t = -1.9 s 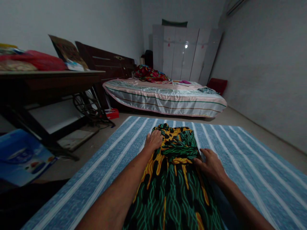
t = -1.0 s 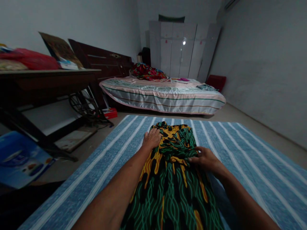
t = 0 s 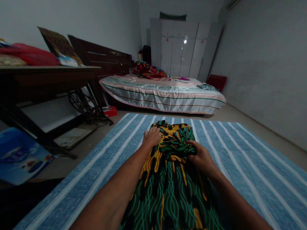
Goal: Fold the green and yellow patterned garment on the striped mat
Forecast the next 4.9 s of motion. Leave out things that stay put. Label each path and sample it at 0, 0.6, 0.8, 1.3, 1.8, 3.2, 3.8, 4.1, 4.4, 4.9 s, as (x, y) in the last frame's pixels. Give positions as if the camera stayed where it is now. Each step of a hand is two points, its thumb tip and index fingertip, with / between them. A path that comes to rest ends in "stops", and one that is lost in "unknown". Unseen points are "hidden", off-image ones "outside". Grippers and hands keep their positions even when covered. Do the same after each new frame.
right hand: (191, 158)/(187, 143) (194, 144)/(193, 144) (192, 142)/(191, 142) (195, 140)/(190, 140) (188, 157)/(187, 140) (201, 142)/(201, 137) (216, 148)/(217, 143) (219, 156)/(218, 152) (217, 152)/(213, 145) (235, 145)/(235, 149)

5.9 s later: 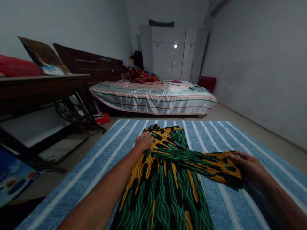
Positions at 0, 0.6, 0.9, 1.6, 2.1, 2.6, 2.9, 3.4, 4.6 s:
left hand: (152, 137)/(152, 136) (162, 138)/(164, 138) (159, 134)/(160, 135) (161, 136)/(162, 135) (163, 159)/(163, 159) (158, 159)/(159, 162) (158, 163)/(161, 165) (158, 163)/(157, 166) (162, 164)/(165, 167)
right hand: (227, 156)/(228, 155) (227, 158)/(225, 147) (235, 154)/(233, 144) (230, 155)/(232, 151) (228, 161)/(230, 158) (232, 154)/(234, 152) (237, 161)/(235, 157) (243, 167)/(239, 163) (238, 162)/(230, 155)

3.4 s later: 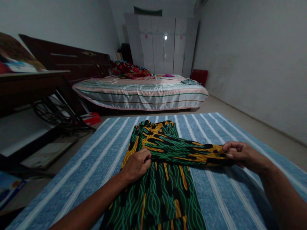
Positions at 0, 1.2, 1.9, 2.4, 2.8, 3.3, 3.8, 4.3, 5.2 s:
left hand: (148, 160)/(147, 163) (153, 160)/(156, 163) (152, 160)/(155, 164) (169, 167)/(172, 170) (209, 170)/(209, 172) (213, 172)/(214, 172) (223, 171)/(218, 172) (207, 171)/(207, 171) (176, 165)/(176, 167)
right hand: (227, 156)/(224, 152) (225, 151)/(218, 145) (221, 145)/(219, 144) (221, 146)/(217, 144) (220, 146)/(216, 144) (220, 148)/(213, 141) (218, 145)/(215, 143) (218, 146)/(216, 142) (202, 168)/(201, 171)

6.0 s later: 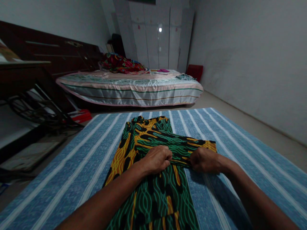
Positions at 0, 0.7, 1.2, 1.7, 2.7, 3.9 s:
left hand: (165, 163)/(166, 165) (165, 164)/(168, 164) (165, 164)/(166, 166) (165, 164)/(166, 167) (167, 165)/(167, 167) (172, 151)/(173, 152)
right hand: (198, 169)/(198, 171) (199, 170)/(198, 173) (197, 171)/(196, 170) (204, 170)/(201, 172) (214, 171)/(214, 173) (216, 169)/(215, 171)

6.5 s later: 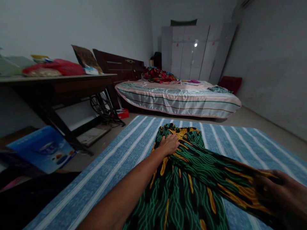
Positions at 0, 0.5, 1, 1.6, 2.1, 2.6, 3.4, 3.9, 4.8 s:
green and yellow patterned garment: (178, 180) (177, 180) (180, 189) (180, 205) (175, 187) (177, 179) stops
left hand: (179, 143)/(178, 140) (177, 141)/(177, 141) (178, 137)/(178, 137) (177, 139)/(180, 136) (175, 138)/(178, 138) (180, 143)/(178, 140) (180, 143)/(176, 138) (180, 145)/(178, 141) outside/(168, 224)

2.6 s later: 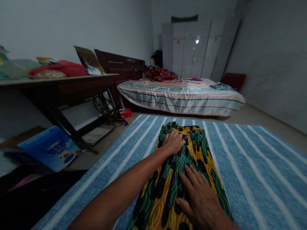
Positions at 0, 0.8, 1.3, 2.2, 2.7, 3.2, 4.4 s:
left hand: (184, 141)/(181, 138) (183, 141)/(180, 136) (184, 143)/(181, 139) outside/(174, 220) outside outside outside
right hand: (179, 199)/(179, 175) (178, 199)/(178, 174) (176, 199)/(177, 174) (177, 201)/(179, 177) outside/(177, 211) outside/(179, 212) outside/(181, 212)

